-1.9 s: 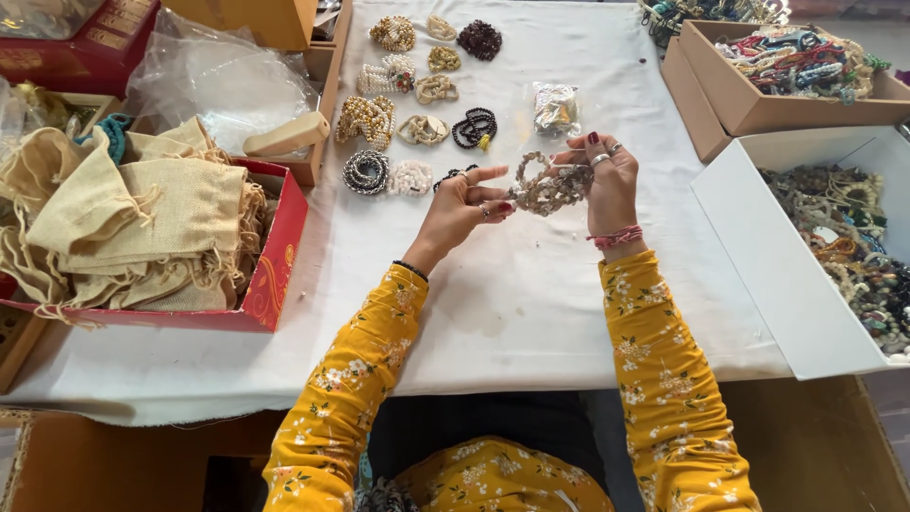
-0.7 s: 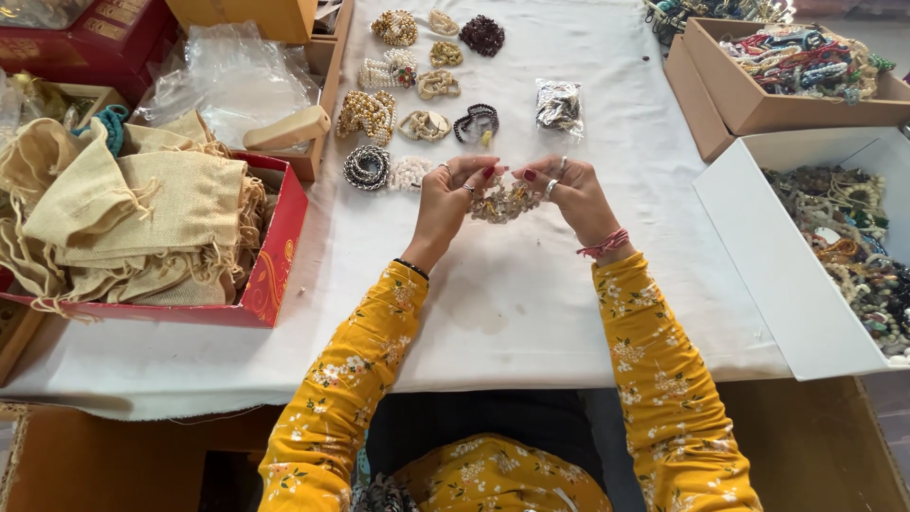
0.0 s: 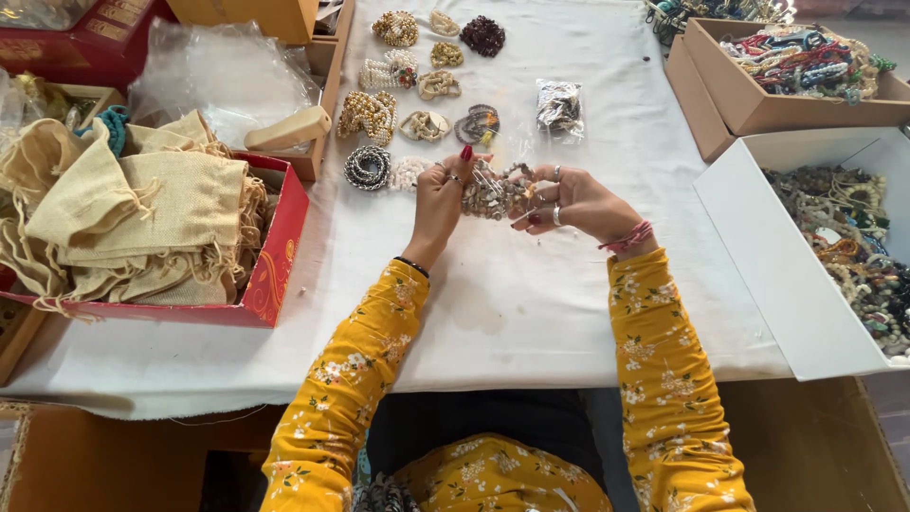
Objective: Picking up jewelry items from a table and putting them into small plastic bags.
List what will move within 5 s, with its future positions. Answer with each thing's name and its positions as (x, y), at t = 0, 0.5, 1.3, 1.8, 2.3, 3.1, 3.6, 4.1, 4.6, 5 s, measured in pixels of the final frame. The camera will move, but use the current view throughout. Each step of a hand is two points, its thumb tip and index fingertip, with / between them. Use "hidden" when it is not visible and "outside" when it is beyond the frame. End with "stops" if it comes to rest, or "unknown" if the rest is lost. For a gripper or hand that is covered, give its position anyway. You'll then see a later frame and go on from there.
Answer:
pale brown and white bead bracelets: (498, 193) (509, 207) (510, 198) (512, 199) (521, 219) (534, 220) (523, 205) (525, 176) (556, 175) (567, 167)
small clear plastic bag: (500, 182) (513, 199) (513, 188) (515, 188) (522, 206) (535, 213) (524, 202) (525, 173) (556, 172) (568, 166)
left hand: (466, 155)/(487, 158) (490, 169)/(490, 202) (492, 174)/(501, 168) (492, 169)/(504, 187) (482, 200)/(479, 158) (518, 238)/(511, 214) (512, 221)/(502, 198) (478, 167)/(493, 167) (504, 192)/(501, 180) (516, 202)/(501, 184)
right hand: (547, 221)/(520, 182) (529, 193)/(514, 173) (544, 174)/(533, 165) (557, 165)/(541, 176) (541, 179)/(545, 181) (549, 180)/(547, 172) (546, 211)/(530, 191) (554, 157)/(541, 163) (584, 156)/(583, 153) (601, 160)/(621, 145)

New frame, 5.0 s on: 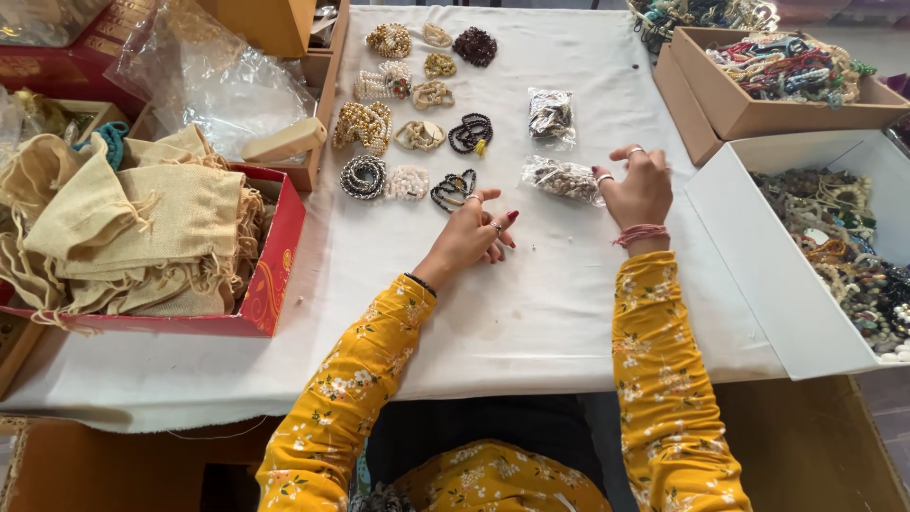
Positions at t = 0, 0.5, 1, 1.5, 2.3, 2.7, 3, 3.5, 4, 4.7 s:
pale brown and white bead bracelets: (563, 179) (555, 167) (584, 162) stops
small clear plastic bag: (563, 178) (555, 166) (584, 161) stops
small clear plastic bag: hidden hidden hidden hidden outside (500, 199) (485, 195) (500, 202) (500, 220) (483, 244)
left hand: (513, 214)/(498, 196) (501, 208)/(488, 167) (391, 126)/(366, 96) (253, 59)/(221, 2) outside/(358, 4) (495, 150)/(489, 145) (477, 152)/(462, 140) (458, 150)/(439, 129) (516, 184)/(501, 197) (511, 195)/(494, 207)
right hand: (596, 171)/(616, 156) (574, 183)/(572, 159) (548, 193)/(555, 169) (545, 196)/(552, 172) (538, 184)/(552, 162) (514, 198)/(506, 166) (520, 195)/(517, 159) (536, 192)/(534, 195) (529, 203)/(542, 205) (537, 194)/(529, 190)

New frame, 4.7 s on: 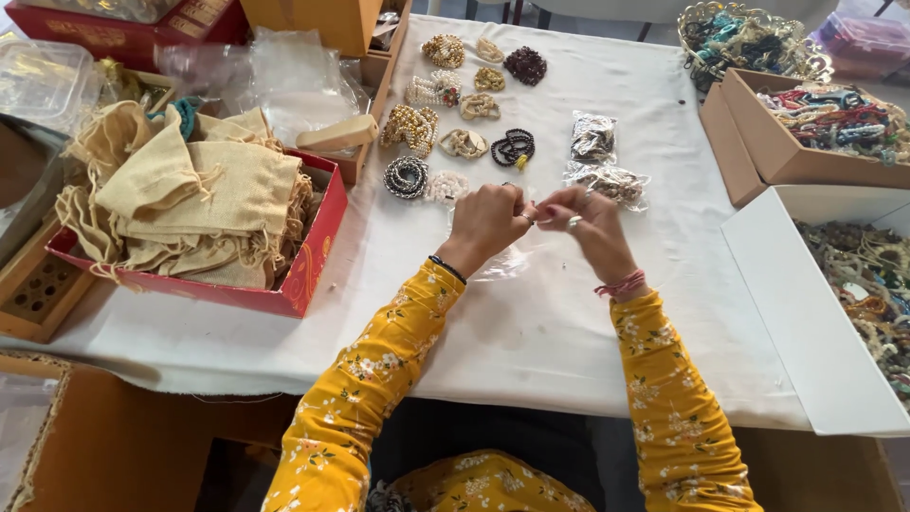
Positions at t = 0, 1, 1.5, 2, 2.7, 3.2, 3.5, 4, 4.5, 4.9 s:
small clear plastic bag: (500, 250) (514, 257) (527, 242) (551, 223) (541, 241) (545, 218) (552, 202) (519, 202) (522, 193) (569, 231)
dark maroon bead bracelets: (525, 65) (525, 65) (525, 65) (525, 65) (525, 65) (525, 65) (525, 65) (516, 62) (528, 93) (677, 121)
left hand: (533, 206)/(515, 216) (538, 203)/(518, 217) (543, 208)/(533, 213) (572, 223)/(547, 227) (537, 278)/(570, 180) (521, 248)/(546, 157) (520, 223)/(523, 149) (528, 236)/(498, 167) (527, 226)/(496, 155) (559, 261)/(547, 178)
right hand: (558, 207)/(551, 203) (543, 231)/(531, 222) (550, 228)/(535, 204) (545, 235)/(532, 223) (565, 205)/(530, 202) (579, 195)/(539, 194) (629, 97)/(608, 97) (508, 95)/(524, 43) (534, 103)/(533, 92) (675, 115)/(655, 109)

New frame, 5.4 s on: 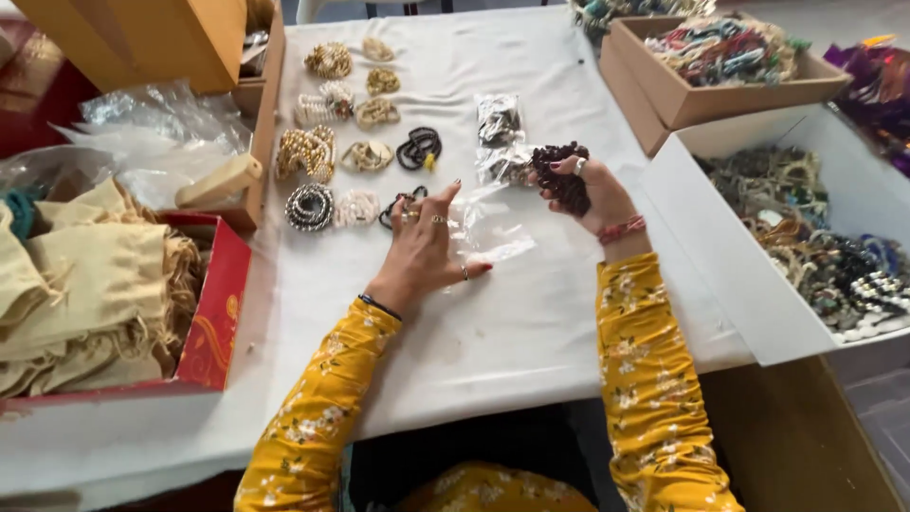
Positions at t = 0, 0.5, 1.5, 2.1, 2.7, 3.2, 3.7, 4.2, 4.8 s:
small clear plastic bag: (489, 232) (482, 232) (465, 275) (459, 276) (455, 231) (458, 228) (457, 226) (453, 223) (457, 185)
dark maroon bead bracelets: (560, 176) (516, 215) (481, 252) (463, 270) (453, 227) (453, 245) (451, 247) (448, 243) (455, 199)
black bracelets with orange and white beads: (402, 208) (402, 208) (419, 242) (418, 251) (417, 262) stops
left hand: (488, 274)/(451, 183) (489, 274)/(456, 184) (464, 240)/(459, 255) (464, 262)/(476, 255) (444, 226)/(459, 185) (442, 204)/(468, 197) (415, 177)/(459, 171) (420, 184)/(439, 191) (451, 213)/(450, 188)
right hand: (565, 158)/(542, 153) (523, 194)/(510, 200) (496, 232)/(474, 215) (482, 205)/(458, 212) (488, 195)/(478, 165) (515, 171)/(502, 159) (517, 157)/(504, 173) (522, 143)/(502, 149) (495, 187)/(484, 181)

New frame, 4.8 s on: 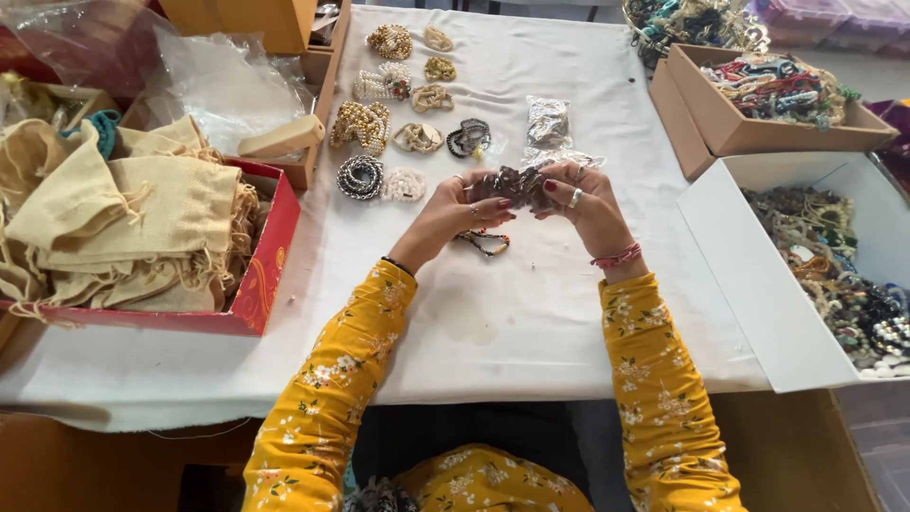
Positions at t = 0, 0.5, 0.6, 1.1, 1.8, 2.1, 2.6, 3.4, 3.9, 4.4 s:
small clear plastic bag: (512, 176) (494, 178) (501, 176) (501, 179) (503, 184) (507, 197) (492, 186) (487, 207) (493, 204) (497, 190)
dark maroon bead bracelets: (512, 188) (491, 189) (498, 185) (499, 195) (503, 200) (507, 211) (490, 198) (486, 214) (491, 208) (497, 193)
left hand: (501, 202)/(502, 179) (480, 182)/(482, 171) (480, 176)/(484, 171) (474, 165)/(489, 162) (469, 164)/(486, 167) (476, 167)/(490, 173) (463, 162)/(479, 165) (440, 186)/(458, 145) (484, 223)/(482, 193) (485, 190)/(487, 188)
right hand: (550, 183)/(540, 176) (567, 164)/(545, 161) (551, 175)/(540, 171) (562, 176)/(550, 169) (554, 179)/(541, 165) (559, 170)/(571, 160) (523, 201)/(508, 190) (516, 217)/(514, 182) (508, 220)/(512, 196) (534, 187)/(529, 179)

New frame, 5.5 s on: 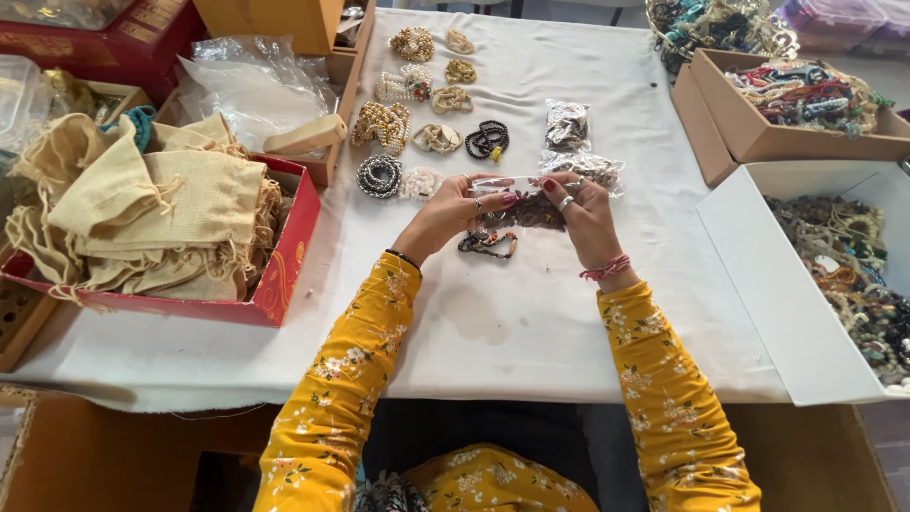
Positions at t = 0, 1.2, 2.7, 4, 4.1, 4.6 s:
small clear plastic bag: (520, 202) (521, 202) (577, 212) (560, 227) stops
dark maroon bead bracelets: (520, 210) (521, 207) (574, 215) (560, 230) stops
beige wooden block: (304, 135) (304, 135) (304, 135) (264, 166) (257, 158) (265, 160)
left hand: (508, 197)/(513, 186) (471, 153)/(515, 170) (475, 180)/(466, 152) (235, 89)/(234, 84) (239, 94)/(236, 84) (248, 115)/(242, 93)
right hand: (549, 182)/(535, 184) (575, 171)/(538, 191) (598, 210)/(630, 191) (295, 175)/(271, 144) (293, 157)/(262, 137) (314, 165)/(295, 148)

